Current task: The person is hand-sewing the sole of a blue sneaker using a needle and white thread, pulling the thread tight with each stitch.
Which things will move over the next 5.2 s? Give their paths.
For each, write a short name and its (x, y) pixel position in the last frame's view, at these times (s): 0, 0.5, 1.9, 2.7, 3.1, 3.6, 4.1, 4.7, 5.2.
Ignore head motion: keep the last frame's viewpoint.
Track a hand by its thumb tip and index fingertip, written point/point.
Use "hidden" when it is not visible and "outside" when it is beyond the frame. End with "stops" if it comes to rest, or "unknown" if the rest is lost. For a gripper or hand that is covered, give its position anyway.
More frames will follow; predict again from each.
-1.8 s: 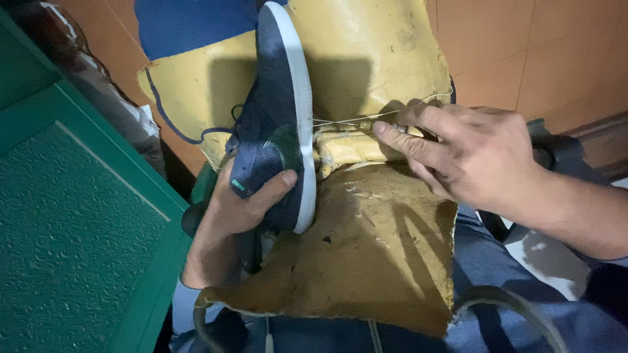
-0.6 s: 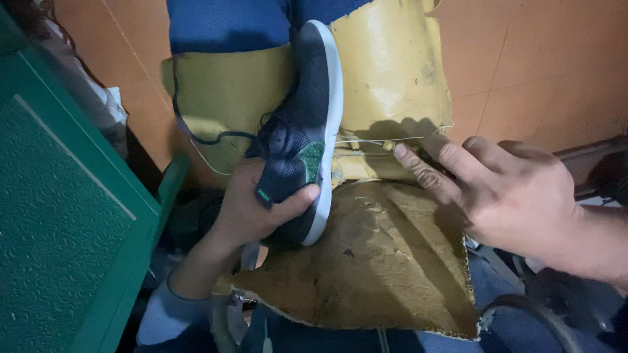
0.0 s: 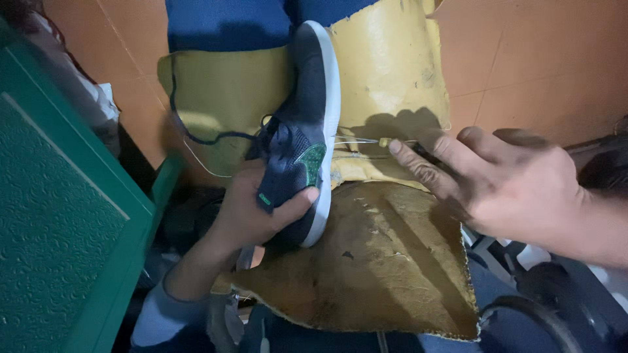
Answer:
blue sneaker with white sole: (304, 135) (303, 138) (305, 142) (305, 145) (304, 151) (318, 166) (320, 211) (315, 177) (302, 151)
wooden-handled sewing awl: (412, 146) (408, 143) (402, 142) (385, 133) (402, 161) (412, 195) (410, 209) (405, 201) (402, 187)
white thread: (353, 142) (353, 142) (353, 142) (353, 142) (353, 142) (363, 143) (262, 174) (358, 148) (349, 133)
left hand: (313, 196)/(288, 204) (315, 196)/(296, 197) (316, 196)/(299, 192) (315, 197)/(297, 202) (254, 208)/(270, 167) (270, 199)/(265, 198) (250, 230)/(246, 216) (287, 195)/(286, 198) (289, 158)/(283, 163)
right hand: (447, 164)/(395, 152) (436, 164)/(395, 154) (440, 150)/(385, 148) (394, 169)/(361, 140) (417, 179)/(381, 162) (421, 211)/(398, 201) (412, 223)/(389, 211) (405, 217)/(385, 203) (404, 200)/(383, 187)

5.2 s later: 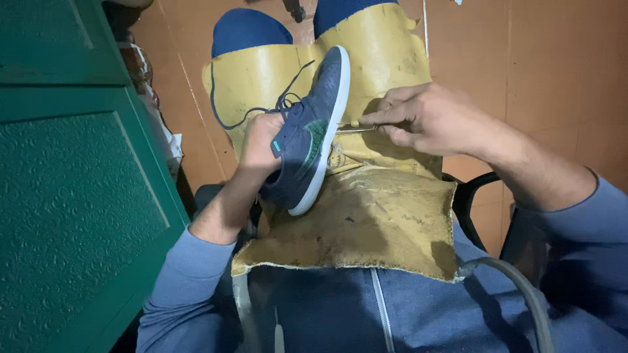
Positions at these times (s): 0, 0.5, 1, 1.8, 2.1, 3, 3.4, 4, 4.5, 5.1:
blue sneaker with white sole: (310, 132) (308, 132) (311, 131) (310, 130) (319, 135) (323, 131) (315, 132) (317, 136) (313, 129) (310, 129)
wooden-handled sewing awl: (381, 124) (380, 122) (381, 120) (377, 114) (389, 103) (423, 110) (478, 120) (409, 120) (378, 134) (398, 102)
white thread: (353, 130) (352, 131) (354, 130) (349, 135) (354, 135) (378, 137) (393, 154) (360, 138) (349, 136) (357, 128)
left hand: (299, 138)/(295, 141) (300, 135)/(299, 141) (304, 131)/(301, 144) (287, 154)/(287, 152) (301, 149)/(295, 150) (300, 132)/(296, 141) (300, 133)/(294, 141) (292, 148)/(284, 155) (294, 130)/(289, 143) (310, 118)/(321, 129)
right hand: (384, 135)/(366, 127) (387, 131)/(367, 125) (388, 133)/(368, 125) (373, 125)/(364, 117) (368, 109)/(375, 117) (390, 123)/(404, 129) (443, 138)/(453, 132) (369, 148)/(375, 110) (346, 156)/(355, 157) (383, 150)/(364, 156)

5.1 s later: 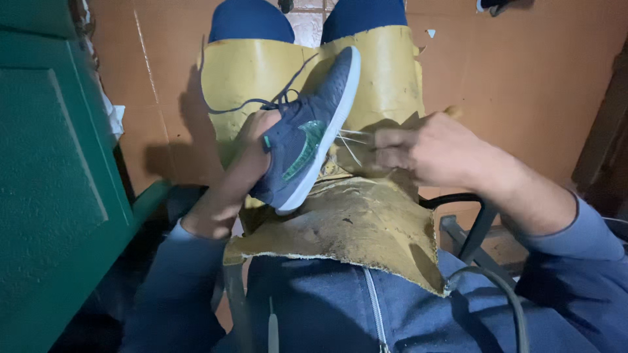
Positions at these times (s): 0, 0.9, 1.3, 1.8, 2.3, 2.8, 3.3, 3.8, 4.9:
blue sneaker with white sole: (308, 132) (311, 131) (302, 131) (306, 120) (310, 122) (319, 116) (327, 111) (313, 124) (291, 123)
wooden-handled sewing awl: (417, 127) (370, 105) (349, 95) (351, 91) (354, 91) (433, 127) (451, 129) (456, 143) (451, 169)
white thread: (353, 139) (409, 125) (417, 119) (223, 163) (216, 161) (364, 134) (397, 107) (391, 126) (370, 112)
left hand: (314, 122)/(318, 133) (292, 145)/(283, 145) (273, 151)/(269, 146) (180, 175)/(191, 177) (169, 181)/(187, 176) (152, 170)/(164, 180) (140, 106)/(159, 131) (142, 113)/(156, 141) (137, 68)/(143, 90)
right hand: (393, 169)/(376, 173) (574, 100)/(585, 103) (318, 102)/(327, 45) (326, 98)/(330, 45) (330, 97)/(332, 47) (407, 139)/(404, 141) (467, 93)/(464, 117) (467, 105)/(462, 127) (456, 112)/(461, 127)

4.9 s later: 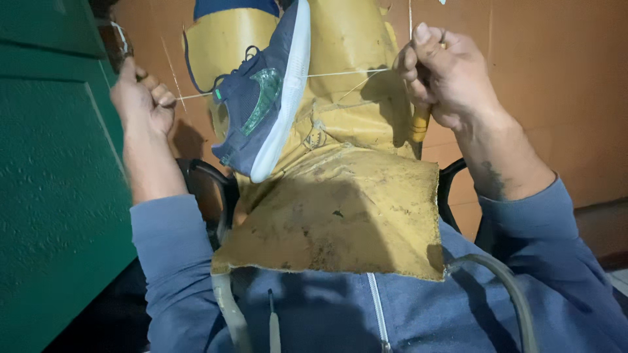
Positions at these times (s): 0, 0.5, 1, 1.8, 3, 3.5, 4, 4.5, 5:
blue sneaker with white sole: (267, 93) (276, 92) (283, 94) (281, 98) (287, 92) (292, 89) (292, 91) stops
wooden-handled sewing awl: (423, 103) (451, 87) (563, 70) (397, 111) (371, 112) (375, 110) (376, 109) stops
white thread: (348, 73) (345, 77) (405, 68) (364, 81) stops
left hand: (133, 65)/(139, 83) (120, 101)/(128, 133) (250, 132)/(249, 119) (285, 115)/(280, 114) (296, 103)/(291, 109) (300, 107)/(281, 127) (303, 110)/(280, 127) (303, 113)/(285, 127) (299, 112)/(290, 120)
right hand: (412, 35)/(422, 51) (433, 43)/(431, 76) (542, 35)/(528, 70) (407, 121)/(387, 105) (373, 121)/(361, 112) (378, 122)/(365, 114) (380, 130)/(362, 107) (382, 132)/(363, 104) (386, 128)/(363, 100)

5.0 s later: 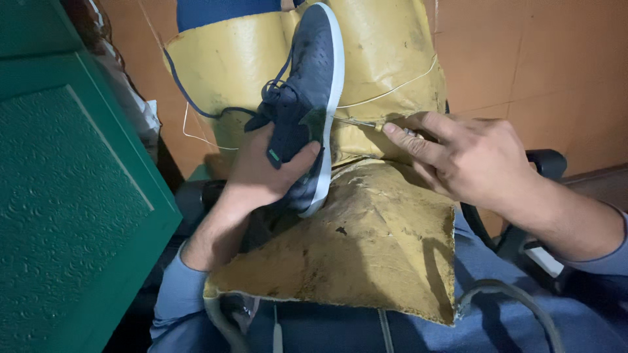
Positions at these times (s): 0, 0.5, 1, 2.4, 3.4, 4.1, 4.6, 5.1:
blue sneaker with white sole: (306, 113) (304, 114) (306, 114) (302, 114) (290, 120) (295, 116) (290, 114) (289, 111)
wooden-handled sewing awl: (405, 133) (405, 130) (402, 131) (381, 127) (394, 127) stops
white thread: (389, 92) (389, 92) (389, 92) (389, 92) (377, 92) (376, 101) (358, 94) (324, 82)
left hand: (315, 149)/(304, 153) (316, 151)/(312, 151) (309, 164)/(313, 153) (315, 156)/(292, 172) (244, 161)/(265, 128) (271, 152)/(263, 147) (269, 140)/(271, 141) (297, 171)/(293, 139)
right hand: (414, 159)/(389, 133) (417, 146)/(382, 127) (436, 140)/(379, 130) (384, 145)/(354, 131) (421, 90)/(410, 72) (436, 103)/(432, 120) (412, 56)/(416, 88) (355, 59)/(334, 36)

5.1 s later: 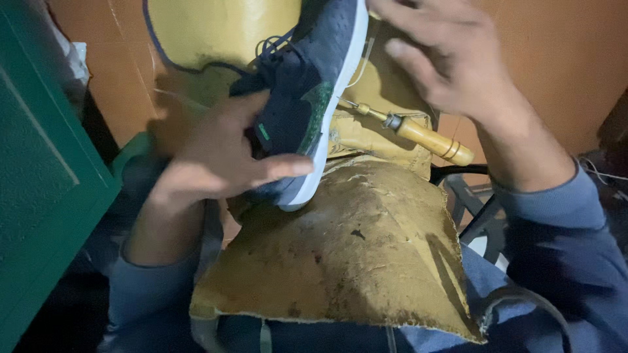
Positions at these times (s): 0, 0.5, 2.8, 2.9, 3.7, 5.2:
wooden-handled sewing awl: (410, 130) (410, 130) (410, 130) (410, 130) (399, 119) (404, 119)
white thread: (361, 69) (361, 69) (361, 69) (361, 69) (410, 66) (416, 72)
left hand: (309, 168)/(300, 127) (300, 138)/(292, 137) (299, 141)/(286, 137) (300, 134)/(305, 122) (252, 153)/(250, 150) (274, 107)/(275, 125)
right hand: (393, 44)/(374, 11) (348, 50)/(344, 7) (365, 73)/outside (382, 112)/(399, 47) (407, 139)/(385, 112) (409, 141)/(394, 125)

